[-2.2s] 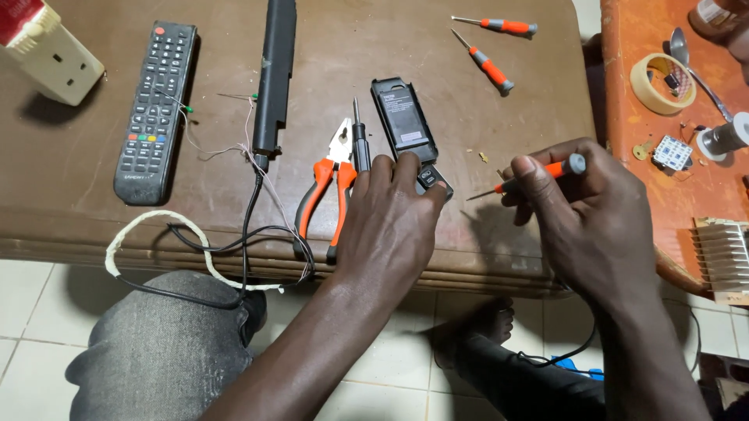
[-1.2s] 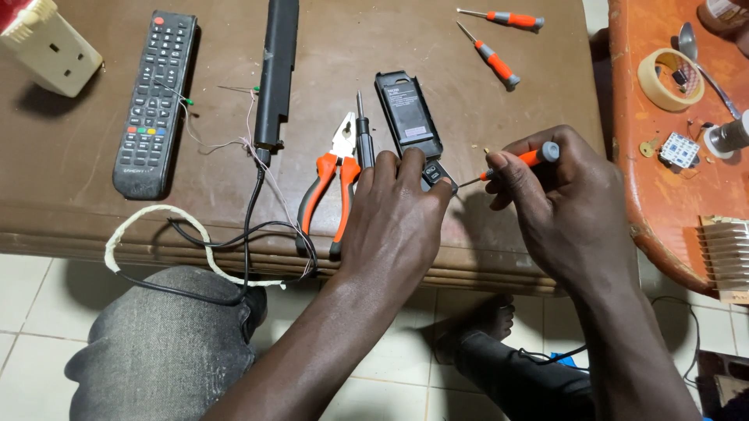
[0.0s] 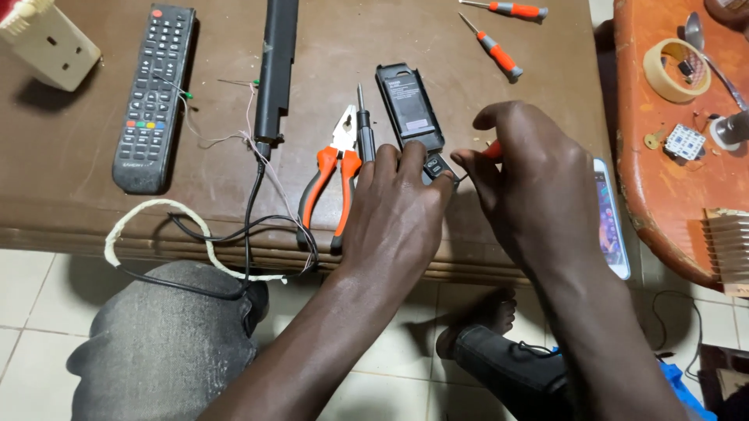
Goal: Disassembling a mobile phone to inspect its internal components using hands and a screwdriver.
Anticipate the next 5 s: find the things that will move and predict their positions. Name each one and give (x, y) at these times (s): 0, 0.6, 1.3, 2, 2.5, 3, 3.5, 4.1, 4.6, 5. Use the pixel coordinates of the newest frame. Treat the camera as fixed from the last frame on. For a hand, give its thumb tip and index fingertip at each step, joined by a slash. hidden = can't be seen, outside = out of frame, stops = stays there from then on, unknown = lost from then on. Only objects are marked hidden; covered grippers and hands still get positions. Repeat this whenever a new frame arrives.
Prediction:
orange and grey precision screwdriver: (491, 153) (493, 149) (489, 147) (482, 150) (475, 164) (488, 154) (494, 155) (491, 155) (531, 141) (453, 132)
left hand: (428, 194)/(439, 184) (422, 198)/(433, 193) (426, 198)/(437, 188) (429, 196)/(438, 190) (430, 193)/(438, 190) (428, 202)/(438, 189) (429, 200)/(439, 191) (433, 196)/(440, 192) (422, 200)/(441, 190) (429, 203)/(427, 194)
right hand: (458, 151)/(482, 126) (479, 156)/(485, 128) (474, 150)/(485, 136) (461, 142)/(484, 157) (474, 158)/(472, 163) (472, 155)/(495, 148) (470, 156)/(507, 156) (477, 155)/(506, 148) (505, 133)/(542, 132) (447, 137)/(447, 126)

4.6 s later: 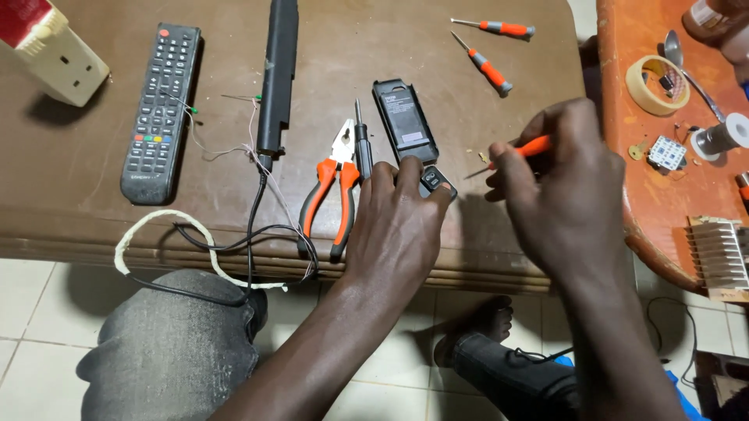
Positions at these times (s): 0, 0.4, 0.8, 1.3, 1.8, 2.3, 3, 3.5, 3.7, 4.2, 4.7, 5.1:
orange and grey precision screwdriver: (520, 153) (446, 145) (416, 150) (416, 152) (417, 153) (431, 139) (494, 122) (504, 114) (508, 114) (504, 119) (513, 117) (533, 115)
black mobile phone with back cover off: (415, 202) (415, 201) (413, 201) (412, 202) (413, 202) (413, 202) (431, 201) (434, 208) (433, 215) (421, 220) stops
left hand: (419, 209)/(436, 199) (425, 211)/(423, 203) (413, 211)/(408, 196) (413, 212)/(408, 178) (413, 212)/(409, 181) (410, 206)/(415, 207) (457, 217)/(432, 153) (451, 214)/(427, 171) (449, 213)/(414, 176) (438, 197)/(400, 173) (437, 215)/(405, 178) (431, 267)/(446, 220)
right hand: (496, 146)/(529, 145) (441, 150)/(441, 139) (407, 157)/(408, 141) (404, 160)/(405, 141) (407, 160)/(405, 141) (422, 143)/(423, 132) (510, 128)/(506, 119) (527, 124)/(522, 115) (529, 123)/(526, 112) (524, 126)/(519, 118) (534, 124)/(531, 116) (552, 123)/(548, 115)

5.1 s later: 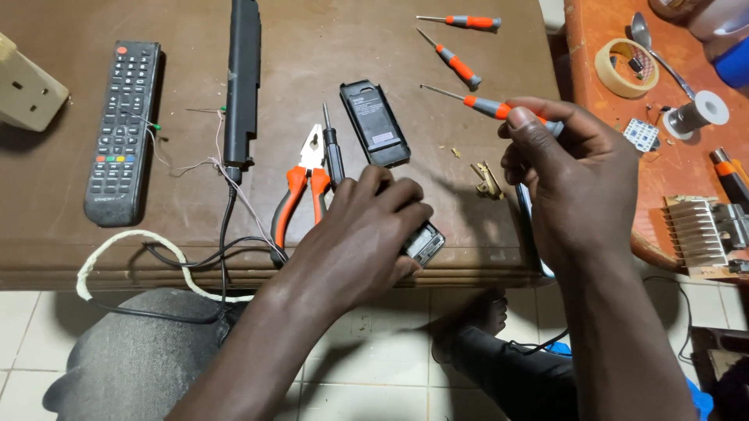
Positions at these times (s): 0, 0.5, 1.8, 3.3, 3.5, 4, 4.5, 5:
orange and grey precision screwdriver: (494, 109) (510, 138) (505, 191) (499, 193) (499, 194) (501, 193) (545, 159) (548, 152)
black mobile phone with back cover off: (400, 226) (397, 215) stops
left hand: (409, 268)/(421, 219) (403, 245)/(402, 204) (399, 218)/(420, 194) (421, 231)/(413, 206) (421, 232)/(413, 206) (416, 228)/(416, 202) (407, 226)/(419, 199) (426, 240)/(429, 175)
right hand: (512, 116)/(509, 108) (526, 141)/(526, 136) (516, 192)/(511, 199) (511, 192)/(506, 201) (511, 192)/(508, 201) (510, 192)/(510, 205) (549, 157)/(559, 156) (543, 138)/(554, 145)

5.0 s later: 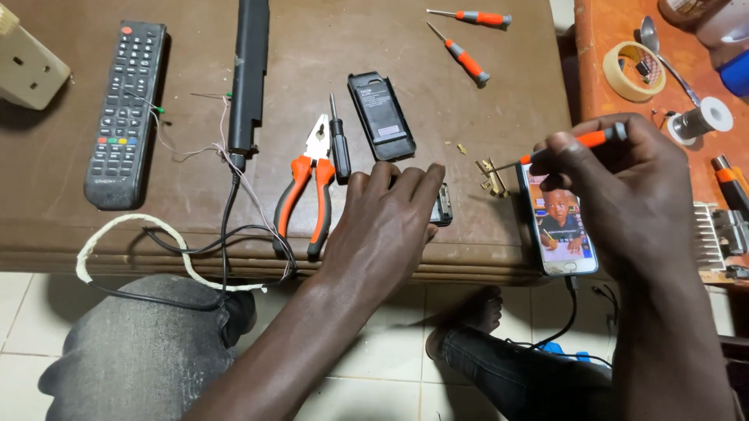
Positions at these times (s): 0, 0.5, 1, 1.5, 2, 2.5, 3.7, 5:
orange and grey precision screwdriver: (558, 150) (557, 158) (625, 143) (643, 146) (609, 140) (586, 139) (505, 155) (500, 156)
left hand: (430, 235)/(437, 169) (421, 235)/(447, 175) (423, 236)/(446, 180) (417, 227)/(439, 195) (399, 223)/(436, 202) (399, 222)/(432, 205) (406, 224)/(439, 202) (410, 222)/(439, 202)
right hand: (554, 135)/(565, 142) (559, 132)/(577, 150) (639, 104)/(657, 126) (666, 105)/(666, 128) (593, 131)/(630, 124) (570, 132)/(614, 97) (487, 157)/(519, 129) (482, 161)/(510, 133)

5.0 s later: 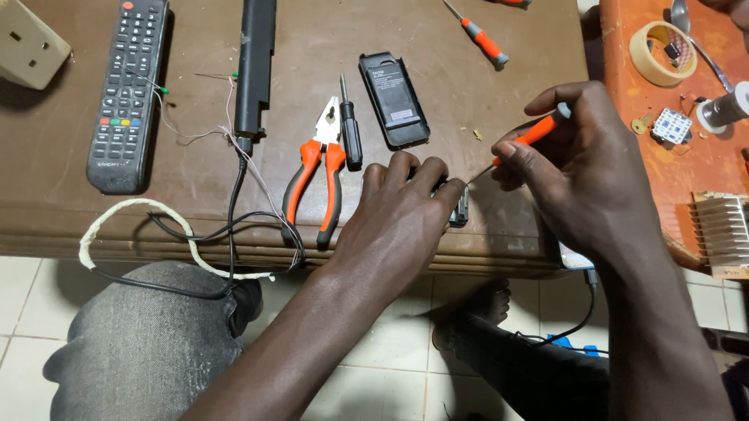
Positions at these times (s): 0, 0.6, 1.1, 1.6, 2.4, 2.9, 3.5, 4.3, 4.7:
orange and grey precision screwdriver: (523, 141) (514, 143) (515, 147) (510, 145) (494, 144) (498, 143) (509, 143) (505, 147) (501, 147)
right hand: (503, 146)/(535, 117) (487, 152)/(526, 117) (504, 145)/(511, 132) (489, 153)/(504, 123) (475, 153)/(498, 135) (463, 145)/(517, 133) (467, 136)/(508, 141) (473, 154)/(510, 137) (480, 156)/(511, 141)

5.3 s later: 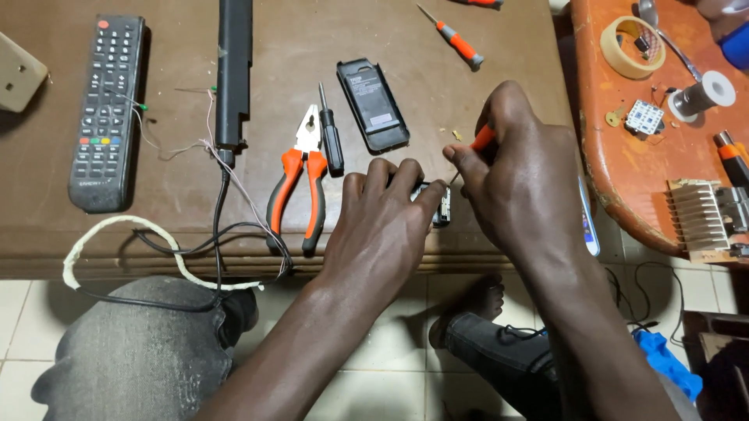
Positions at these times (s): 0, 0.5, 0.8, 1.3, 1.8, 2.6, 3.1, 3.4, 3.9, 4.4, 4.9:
orange and grey precision screwdriver: (479, 144) (491, 145) (483, 144) (457, 141) (489, 128) (530, 158) (496, 170) (491, 172) (481, 174) stops
left hand: (415, 211)/(437, 187) (408, 214)/(439, 188) (416, 211)/(443, 179) (415, 217)/(431, 200) (411, 214)/(429, 193) (426, 207)/(397, 174) (426, 201)/(387, 176) stops
right hand: (449, 151)/(493, 143) (469, 142)/(501, 136) (465, 139)/(488, 141) (445, 140)/(445, 140) (480, 119)/(488, 120) (509, 153)/(533, 158) (483, 162)/(520, 173) (483, 155)/(515, 170) (477, 155)/(489, 171) (476, 156)/(488, 173) (471, 161)/(486, 177)

